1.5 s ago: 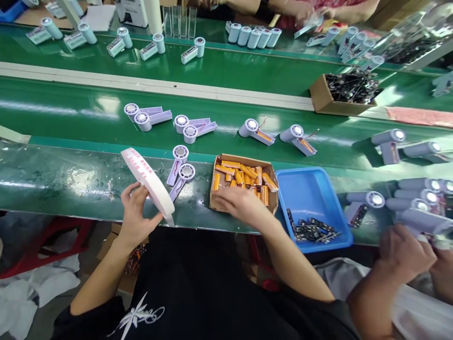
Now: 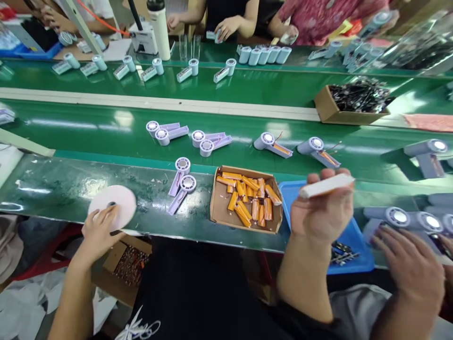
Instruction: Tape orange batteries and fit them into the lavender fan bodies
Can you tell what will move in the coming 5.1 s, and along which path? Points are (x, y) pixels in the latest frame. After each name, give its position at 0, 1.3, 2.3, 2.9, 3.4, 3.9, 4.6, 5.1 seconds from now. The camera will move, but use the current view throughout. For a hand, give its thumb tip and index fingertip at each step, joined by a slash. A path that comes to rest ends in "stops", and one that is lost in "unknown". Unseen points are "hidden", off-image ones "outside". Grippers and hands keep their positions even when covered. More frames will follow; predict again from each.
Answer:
white tape roll: (113, 208) (102, 206) (102, 206) (102, 206) (100, 209) (136, 190) (181, 196) (185, 199)
lavender fan body: (214, 144) (228, 150) (236, 152) (246, 147) (296, 149) stops
orange battery: (326, 187) (269, 159) (250, 150) (250, 152) (313, 152) stops
orange battery: hidden hidden hidden hidden hidden hidden (249, 189) (234, 203)
left hand: (129, 224)/(127, 203) (228, 152)/(227, 156) (243, 142)/(241, 143) (249, 144)/(249, 140) (109, 227)/(104, 213) (159, 215)/(151, 198) (175, 215)/(182, 200) (175, 217)/(187, 204)
right hand: (340, 182)/(334, 169) (276, 163)/(277, 151) (249, 149)/(248, 144) (250, 152)/(248, 152) (267, 184)/(260, 179) (180, 258)/(182, 257) (254, 194)/(238, 186) (226, 211)/(219, 201)

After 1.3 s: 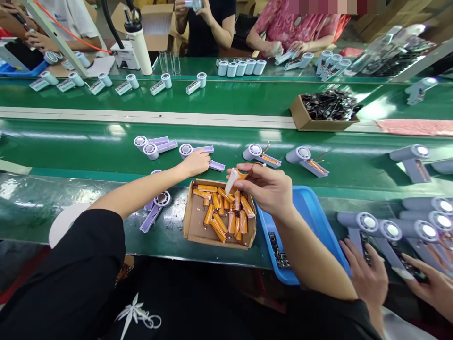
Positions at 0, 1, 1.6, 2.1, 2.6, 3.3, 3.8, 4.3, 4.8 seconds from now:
white tape roll: (67, 225) (67, 225) (67, 225) (74, 230) (103, 212) (153, 215) (158, 218) (152, 221) (93, 217)
lavender fan body: (209, 163) (218, 165) (226, 160) (272, 162) stops
orange battery: (237, 177) (230, 163) (232, 165) (285, 165) stops
orange battery: hidden hidden hidden hidden hidden (213, 209) (200, 223) (191, 223) (311, 207)
left hand: (208, 166)/(208, 169) (222, 156)/(221, 157) (223, 160)/(224, 155) (83, 249)/(80, 233) (130, 236)/(119, 219) (150, 234)/(154, 219) (149, 237)/(159, 223) (156, 245)/(159, 229) (167, 186)/(173, 174)
right hand: (232, 185)/(235, 172) (226, 164)/(226, 158) (228, 166)/(227, 166) (233, 202)/(227, 197) (147, 282)/(152, 281) (214, 216)/(205, 205) (191, 232)/(188, 220) (198, 221)/(201, 210) (308, 212)/(337, 199)

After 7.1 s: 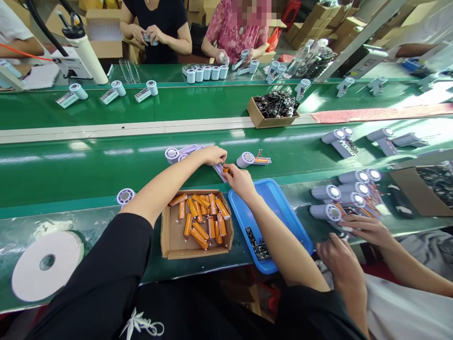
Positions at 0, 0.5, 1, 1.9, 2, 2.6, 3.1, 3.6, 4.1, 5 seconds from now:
white tape roll: (47, 264) (47, 264) (47, 264) (48, 264) (57, 260) (81, 266) (76, 254) (126, 258) (126, 259) (51, 269)
lavender fan body: (218, 167) (225, 169) (225, 166) (219, 177) stops
orange battery: (226, 171) (234, 175) (235, 173) (226, 184) stops
orange battery: hidden hidden hidden hidden hidden hidden (197, 236) (170, 252) (154, 257) (237, 227)
left hand: (220, 163)/(221, 163) (222, 173)/(224, 172) (229, 157)/(230, 161) (59, 270)/(57, 257) (54, 297)/(53, 274) (77, 292)/(63, 284) (100, 277)/(76, 262) (123, 291)/(124, 265) (122, 291)/(127, 266) (67, 276)/(63, 252)
right hand: (224, 173)/(222, 166) (233, 175)/(232, 170) (230, 174)/(227, 167) (238, 170)/(244, 171) (227, 184)/(231, 181) (90, 330)/(96, 312) (187, 244)/(196, 238) (179, 263)/(168, 269) (165, 274)/(158, 269) (237, 231)/(249, 212)

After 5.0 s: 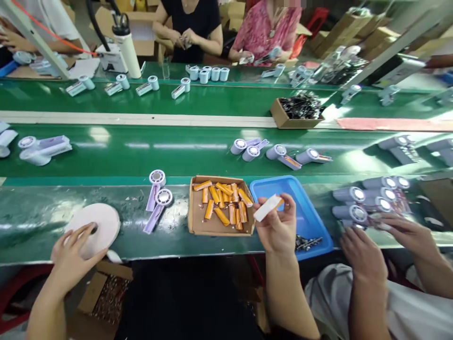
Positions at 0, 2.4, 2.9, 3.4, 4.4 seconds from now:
lavender fan body: (255, 150) hidden (210, 156) (213, 155) (235, 152)
orange battery: (268, 209) (252, 177) (229, 159) (218, 154) hidden
right hand: (270, 210)/(280, 196) (237, 193)/(239, 175) (214, 169)/(213, 154) (216, 158)/(215, 152) (232, 160)/(232, 156)

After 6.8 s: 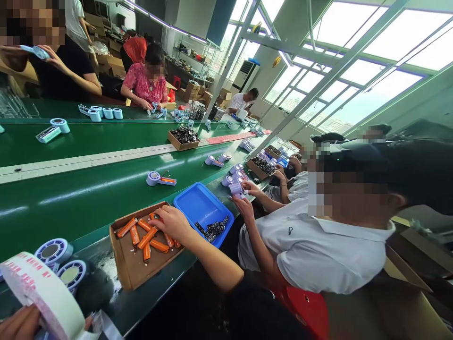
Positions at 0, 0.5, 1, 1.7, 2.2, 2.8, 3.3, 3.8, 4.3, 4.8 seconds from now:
white tape roll: hidden hidden (48, 316) (63, 311) (45, 336) outside outside stops
lavender fan body: (71, 277) (71, 277) (71, 277) (71, 277) (71, 277) (71, 277) (73, 313) (85, 235) (103, 203) (110, 204)
orange battery: hidden (154, 232) (146, 228) (118, 278) (125, 274) (157, 246) (185, 254) (177, 239) (110, 190) (116, 194)
right hand: (150, 220)/(153, 215) (153, 231)/(150, 222) (148, 227)/(147, 212) (129, 284)/(123, 263) (128, 262)/(136, 245) (166, 231)/(177, 218) (191, 239)/(199, 228) (185, 237)/(190, 223) (109, 195)/(109, 187) (116, 197)/(116, 191)

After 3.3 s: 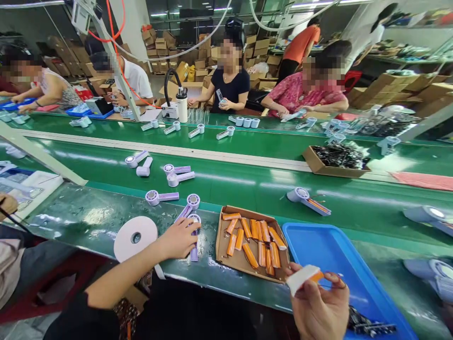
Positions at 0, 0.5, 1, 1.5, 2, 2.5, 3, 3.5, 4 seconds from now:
white tape roll: (136, 239) (136, 239) (136, 239) (136, 239) (136, 239) (136, 239) (136, 238) (176, 221) (194, 224)
lavender fan body: (193, 236) (211, 200) (222, 186) (227, 189) (231, 186) (234, 184) (239, 185) stops
orange battery: (306, 278) (303, 256) (237, 178) (237, 183) (238, 187) (240, 188) stops
left hand: (196, 246)/(193, 243) (206, 205)/(210, 202) (218, 186)/(220, 187) (224, 190)/(226, 192) (232, 180)/(232, 181) (238, 178)/(238, 178) (127, 263)/(134, 243) (174, 253)/(174, 230) (184, 249)/(192, 234)
right hand: (306, 274)/(321, 274) (297, 265)/(310, 257) (232, 181)/(234, 176) (233, 186)/(235, 181) (233, 189)/(235, 186) (232, 191)/(235, 186) (268, 272)/(260, 274) (175, 297)/(183, 310) (249, 253)/(249, 241)

